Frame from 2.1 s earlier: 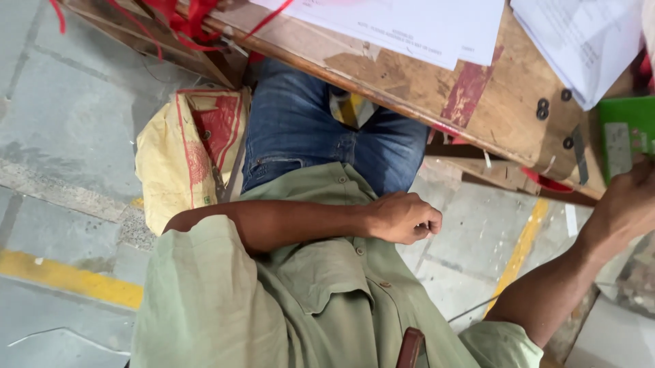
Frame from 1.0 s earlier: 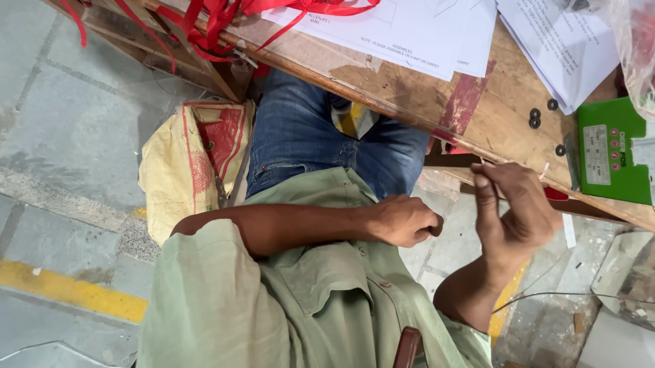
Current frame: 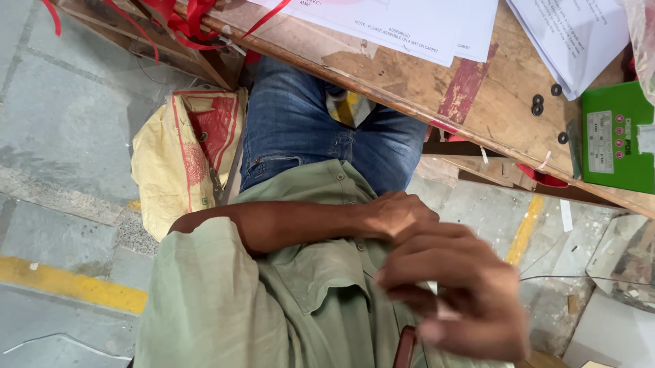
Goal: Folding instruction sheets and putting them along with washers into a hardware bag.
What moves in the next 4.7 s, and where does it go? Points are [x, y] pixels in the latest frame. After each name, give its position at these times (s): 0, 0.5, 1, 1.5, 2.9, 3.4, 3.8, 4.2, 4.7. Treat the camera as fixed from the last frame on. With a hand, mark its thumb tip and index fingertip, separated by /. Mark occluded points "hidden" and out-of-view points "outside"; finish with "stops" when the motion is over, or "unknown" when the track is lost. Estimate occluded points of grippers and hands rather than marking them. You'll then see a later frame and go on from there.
left hand: [421, 234]/[426, 230] [421, 237]/[429, 231] [423, 227]/[430, 223] [377, 182]/[384, 178] [338, 145]/[337, 143] [349, 144]/[349, 138] [367, 134]/[340, 77] [389, 131]/[397, 92] [384, 151]/[399, 113]
right hand: [411, 326]/[407, 292] [375, 328]/[382, 267] [420, 244]/[415, 223] [432, 103]/[433, 108] unknown

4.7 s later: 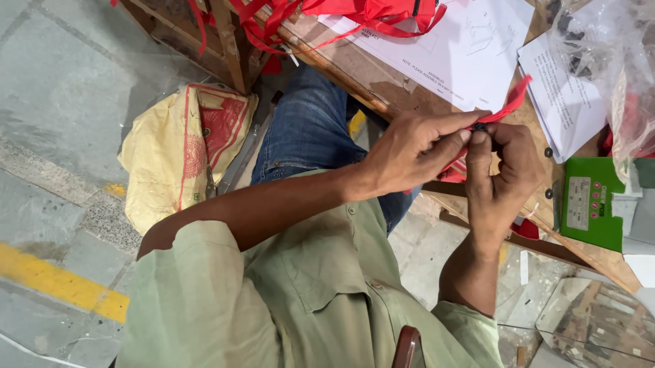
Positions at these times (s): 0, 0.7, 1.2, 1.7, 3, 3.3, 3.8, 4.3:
red HARDWARE zipper pouch: [489, 121] [476, 128] [483, 120] [459, 112] [493, 94] [474, 75] [474, 75] [501, 62]
left hand: [460, 139]/[485, 106] [461, 133]/[467, 107] [447, 128]/[466, 128] [451, 131]/[440, 125] [451, 144]/[441, 106] [428, 153]/[414, 101] [417, 172]/[424, 139] [459, 110]/[472, 90]
right hand: [486, 132]/[485, 137] [473, 139]/[479, 146] [461, 134]/[473, 142] [462, 142]/[498, 127] [516, 111]/[521, 106] [524, 68]/[530, 58] unknown

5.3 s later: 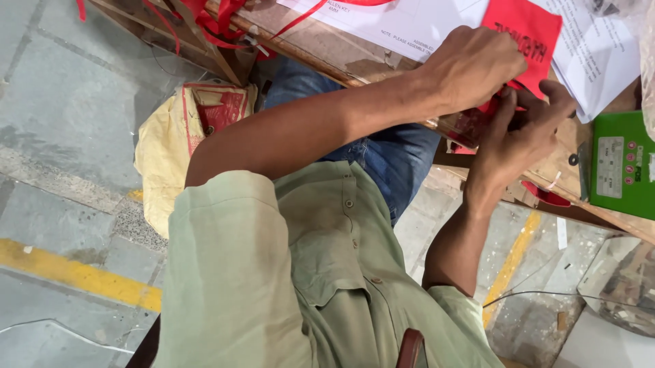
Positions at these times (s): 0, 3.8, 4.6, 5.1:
red HARDWARE zipper pouch: [522, 49] [496, 49] [468, 58] [468, 58]
clear plastic bag of screws: [637, 41] [595, 15] [569, 49] [569, 49]
left hand: [504, 65]/[498, 67] [465, 76]/[472, 61] [404, 101]/[455, 101] [384, 90]/[443, 89]
right hand: [519, 94]/[543, 91] outside [493, 139]/[489, 118] [539, 143]/[472, 102]

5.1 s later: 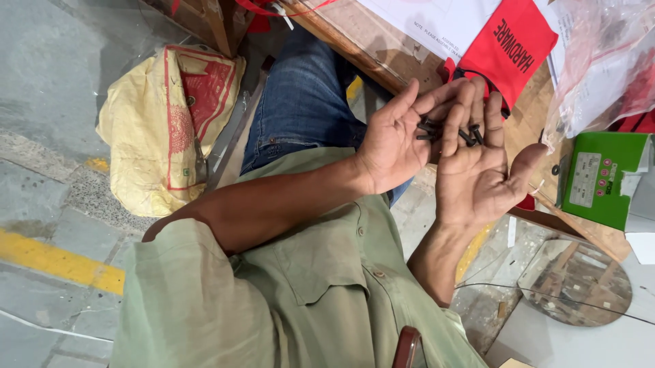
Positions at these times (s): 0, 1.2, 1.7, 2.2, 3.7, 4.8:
clear plastic bag of screws: [602, 59] hidden hidden [596, 32] outside outside
bunch of black screws: [446, 132] [440, 152] [429, 162] [433, 151] [439, 149] [440, 145]
left hand: [410, 80]/[465, 87] [418, 105]/[468, 116] [411, 115]/[459, 128] [413, 102]/[463, 112] [422, 104]/[470, 109] [425, 110]/[466, 115]

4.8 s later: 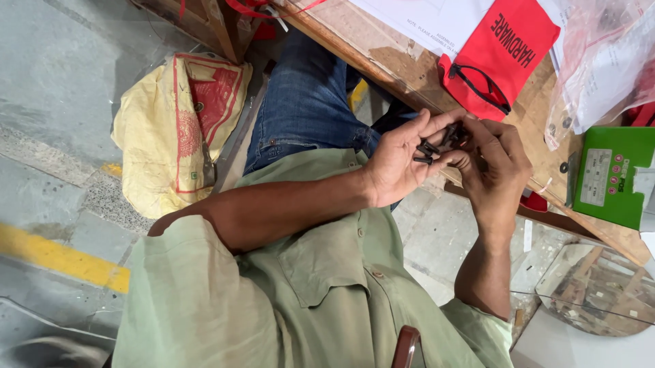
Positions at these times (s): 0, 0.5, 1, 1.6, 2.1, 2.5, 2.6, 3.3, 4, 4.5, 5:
red HARDWARE zipper pouch: [499, 55] [499, 55] [499, 55] [526, 48] [514, 73] [508, 100] [506, 99] [490, 16] [486, 48] [491, 49] [486, 67]
bunch of black screws: [438, 143] [446, 142] [469, 137] [494, 132] hidden hidden hidden hidden hidden hidden hidden
left hand: [422, 108]/[465, 112] [426, 105]/[473, 110] [513, 179]/[515, 166] [502, 73]/[499, 67] [515, 112]/[507, 109] [535, 96]/[519, 97] [534, 93]/[518, 95] [502, 46]/[500, 42] [497, 36]/[493, 25] [490, 84]/[499, 64] [489, 117]/[514, 65]
right hand: [447, 150]/[469, 117] [523, 166]/[507, 134] [478, 167]/[467, 141] [537, 133]/[507, 106] [570, 131]/[530, 100] [614, 122]/[585, 74] [612, 120]/[573, 79] [519, 109]/[506, 71] [502, 235]/[506, 212] unknown

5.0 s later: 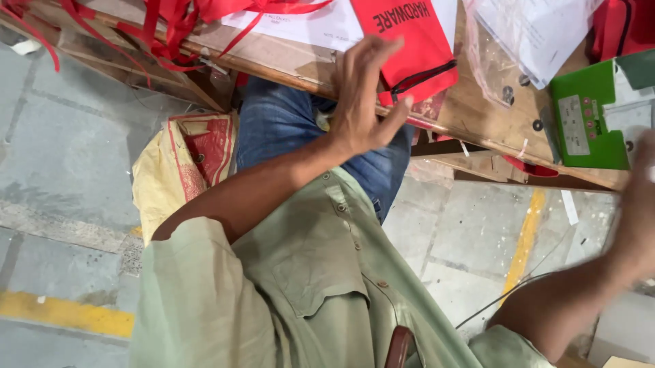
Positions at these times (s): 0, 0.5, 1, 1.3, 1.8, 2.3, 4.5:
green cardboard box: [602, 117] [620, 130] [613, 123] [617, 118] [616, 121] [610, 123] [589, 127]
bunch of black washers: hidden hidden hidden hidden hidden [620, 109] [550, 136]
left hand: [408, 97]/[401, 44] [511, 154]/[558, 145] [552, 136]/[590, 98] [561, 133]/[609, 86] [566, 133]/[604, 88] [553, 120]/[587, 110] [562, 147]/[580, 119]
right hand: [645, 141]/[642, 152] [563, 169]/[562, 154] [607, 134]/[603, 114] [582, 119]/[587, 108] [582, 127]/[582, 115] [614, 120]/[622, 100] [645, 150]/[636, 148]

